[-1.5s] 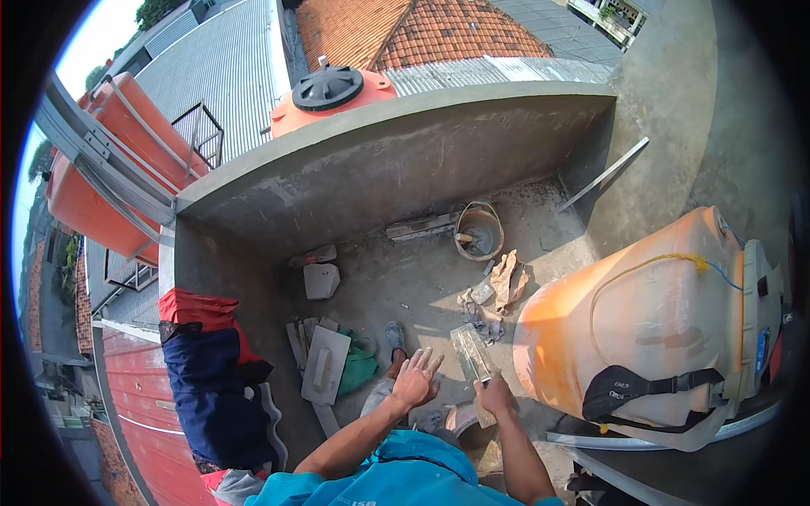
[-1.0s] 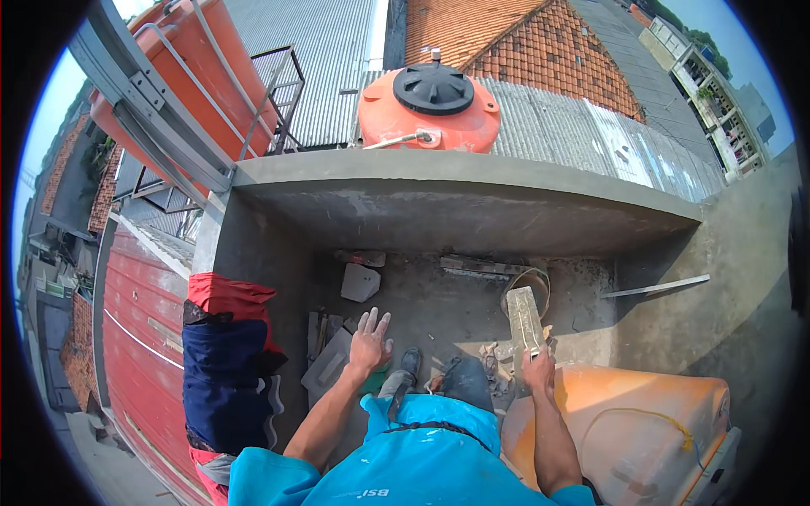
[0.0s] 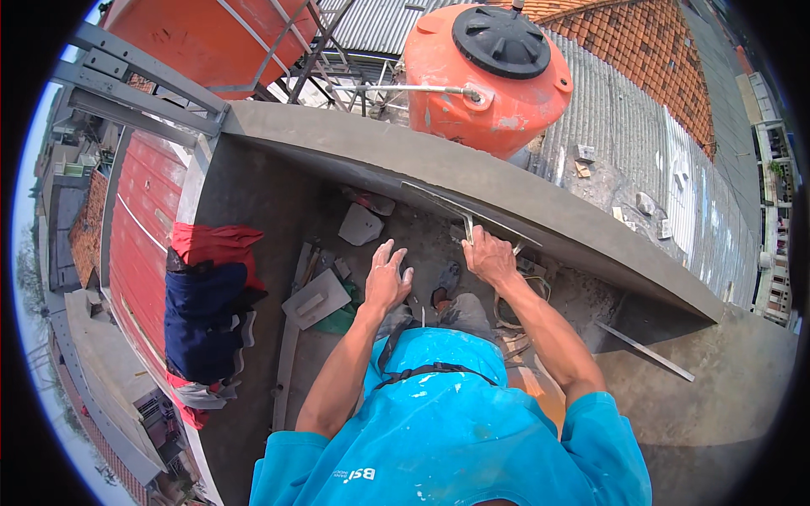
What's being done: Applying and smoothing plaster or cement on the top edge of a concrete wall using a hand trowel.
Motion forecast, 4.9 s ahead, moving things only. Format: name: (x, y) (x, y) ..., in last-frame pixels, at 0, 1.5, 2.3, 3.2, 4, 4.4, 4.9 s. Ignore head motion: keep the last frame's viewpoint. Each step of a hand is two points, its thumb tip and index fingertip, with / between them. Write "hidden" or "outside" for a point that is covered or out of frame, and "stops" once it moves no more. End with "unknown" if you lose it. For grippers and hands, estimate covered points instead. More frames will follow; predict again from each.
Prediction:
long metal plastering trowel: (471, 216) (478, 230) (470, 190) (442, 208) (426, 192) (470, 214) (500, 225)
left hand: (408, 271)/(400, 248) (370, 345)/(370, 343) (380, 344)/(379, 342) (378, 350)/(378, 348) (374, 336)/(376, 334) (378, 339)/(378, 336) (369, 356)/(371, 354)
right hand: (465, 244)/(476, 239) (489, 260)/(504, 251) (479, 194)/(495, 186) (436, 223)/(452, 218) (428, 218)/(440, 212) (460, 230)/(475, 226) (491, 241)/(505, 238)

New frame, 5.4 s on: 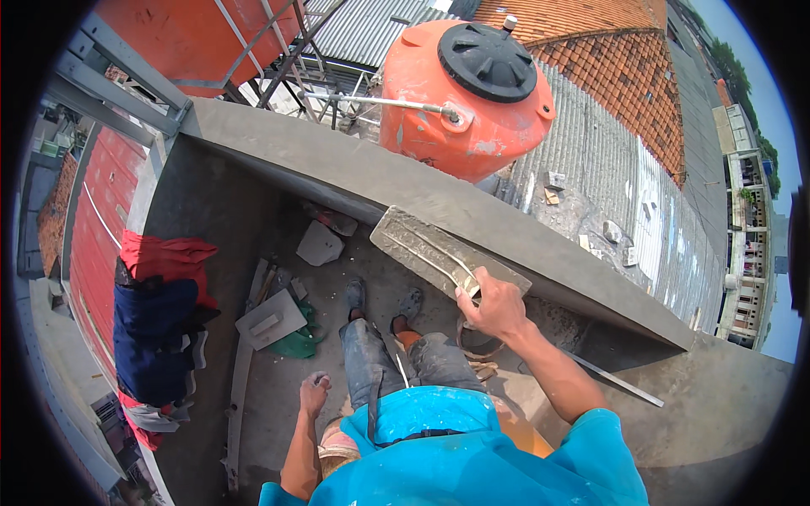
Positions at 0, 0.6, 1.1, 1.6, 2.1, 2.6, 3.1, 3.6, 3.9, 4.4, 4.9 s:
long metal plastering trowel: (449, 259) (538, 246) (536, 253) (485, 248) (526, 294) (452, 236) (392, 245) (415, 226) (336, 245) (527, 234) (483, 239)
left hand: (326, 378)/(327, 374) (325, 392)/(326, 388) (322, 370)/(323, 365) (322, 345)/(323, 339) (320, 395)/(321, 392) (321, 407)/(321, 402) (323, 392)/(324, 388) (318, 383)/(320, 379) (318, 389)/(319, 385) (328, 402)/(331, 401) (311, 370)/(313, 363)
right hand: (458, 292)/(474, 282) (549, 256)/(559, 252) (548, 259)/(560, 258) (502, 262)/(514, 253) (524, 327)/(540, 320) (445, 266)/(461, 260) (386, 276)/(403, 269) (409, 251)/(425, 247) (342, 275)/(357, 260) (539, 248)/(553, 250) (501, 249)/(514, 246)

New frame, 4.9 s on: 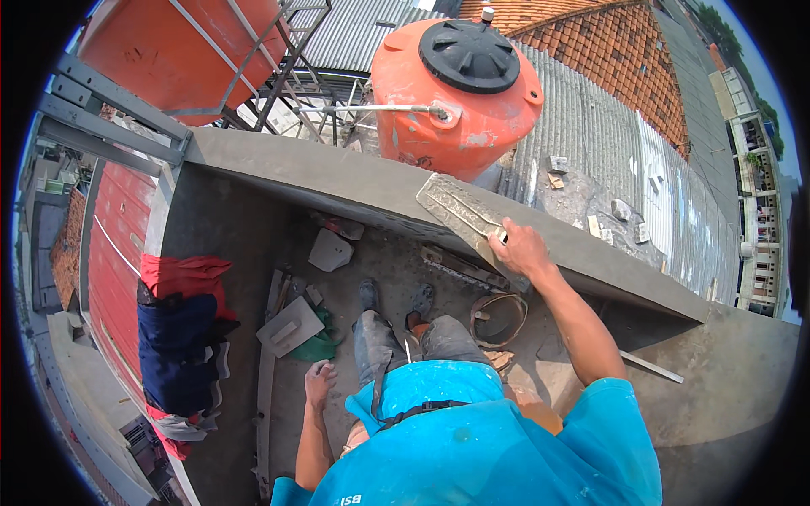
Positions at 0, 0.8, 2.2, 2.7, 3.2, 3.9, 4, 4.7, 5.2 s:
long metal plastering trowel: (475, 228) (478, 237) (286, 130) (260, 175) (253, 174) (257, 192) (235, 178) (241, 154) (245, 145)
left hand: (327, 366)/(329, 361) (338, 423)/(341, 421) (340, 400)/(342, 397) (299, 373)/(302, 369) (310, 385)/(314, 382) (313, 392)/(317, 388) (313, 391)/(317, 389) (308, 384)/(313, 382) (302, 380)/(307, 378)
right hand: (492, 236)/(507, 232) (476, 265)/(489, 257) (290, 134)/(315, 129) (258, 196)/(268, 187) (251, 195)/(261, 186) (259, 218)/(270, 205) (241, 200)/(256, 184) (239, 149)/(259, 140) (238, 143)/(258, 133)

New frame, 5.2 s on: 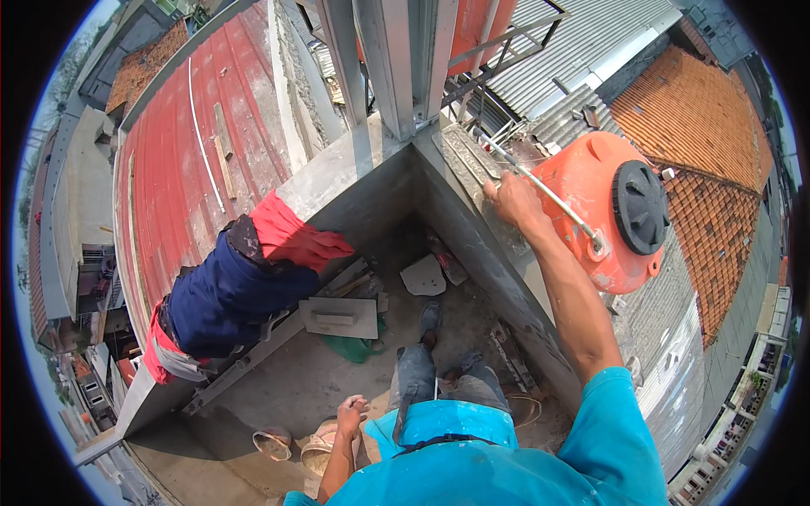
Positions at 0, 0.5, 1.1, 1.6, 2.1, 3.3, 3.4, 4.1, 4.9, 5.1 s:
long metal plastering trowel: (481, 183) (488, 194) (540, 269) (597, 315) (515, 159) (515, 165) (514, 161) (494, 143) (505, 152) (499, 152)
left hand: (360, 399)/(362, 396) (364, 399)/(365, 395) (355, 374)/(356, 370) (387, 371)/(385, 366) (404, 361)/(400, 357) (393, 368)/(392, 366) (392, 369)/(391, 367) (392, 352)/(390, 349) (383, 371)/(383, 368) (386, 366)/(385, 364)
right hand: (481, 180)/(498, 181) (494, 194)/(510, 194) (553, 286)/(564, 287) (604, 333)/(608, 330) (524, 166)/(528, 166) (514, 164)/(521, 169) (518, 164)/(525, 169) (495, 146)/(505, 152) (502, 155)/(503, 155) (499, 159)/(500, 159)

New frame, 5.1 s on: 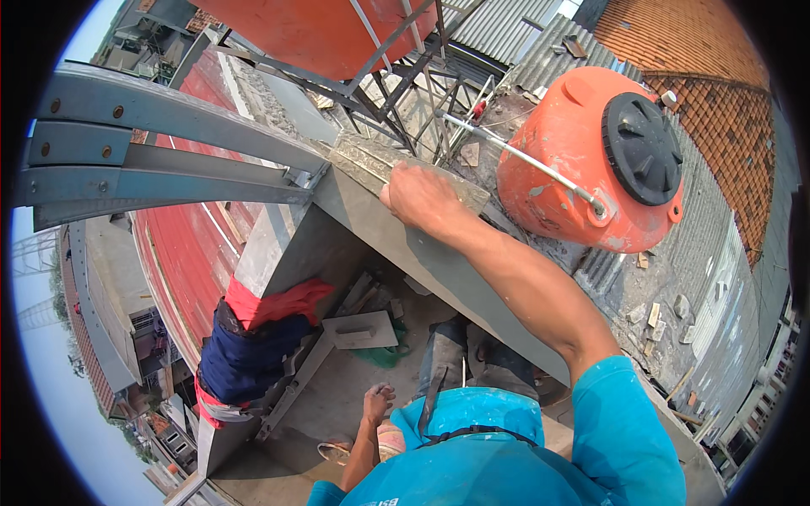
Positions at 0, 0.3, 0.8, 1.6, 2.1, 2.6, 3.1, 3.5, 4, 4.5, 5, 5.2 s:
long metal plastering trowel: (402, 178) (415, 200) (436, 236) (547, 334) (620, 401) (636, 444) (589, 401) (588, 392) (591, 391) (610, 402) (618, 408) (610, 410)
left hand: (386, 388)/(389, 384) (390, 384)/(391, 379) (398, 358)/(396, 352) (505, 378)/(509, 361) (477, 412)/(474, 400) (575, 396)/(582, 389) (606, 378)/(618, 383) (605, 384)/(619, 390) (609, 381)/(621, 385) (621, 382)/(629, 390) (628, 396)/(634, 402) (627, 398)/(634, 403)
right hand: (401, 190)/(410, 184) (412, 215)/(433, 208) (440, 253)/(460, 244) (551, 351)/(567, 337) (623, 414)/(629, 405) (628, 453)/(623, 451) (588, 411)/(578, 405) (595, 399)/(585, 396) (598, 398)/(586, 394) (615, 410)/(604, 403) (621, 414)/(611, 411) (614, 415)/(607, 410)

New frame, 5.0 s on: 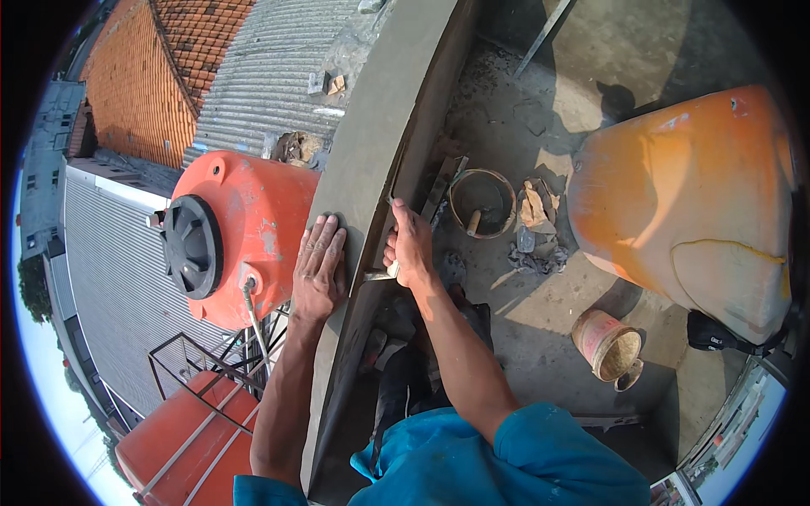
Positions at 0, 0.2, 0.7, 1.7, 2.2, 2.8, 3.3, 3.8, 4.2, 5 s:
long metal plastering trowel: (383, 221) (410, 205) (435, 183) (428, 261) (410, 264) (388, 275) (409, 295) (408, 337) (396, 339) (406, 246)
left hand: (336, 254)/(342, 229) (339, 253)/(344, 227) (351, 249)/(352, 224) (398, 439)/(401, 426) (396, 436)/(399, 419) (389, 439)/(392, 423) (375, 438)/(377, 422) (371, 431)/(372, 418) (355, 429)/(354, 416) (318, 336)/(320, 318)
right hand: (398, 200)/(398, 225) (420, 186)/(413, 209) (454, 165)/(452, 189) (431, 269)/(460, 256) (415, 273)/(447, 253) (399, 292)/(427, 276) (417, 309)/(446, 287) (412, 345)/(441, 323) (403, 346)/(434, 326) (422, 246)/(428, 266)

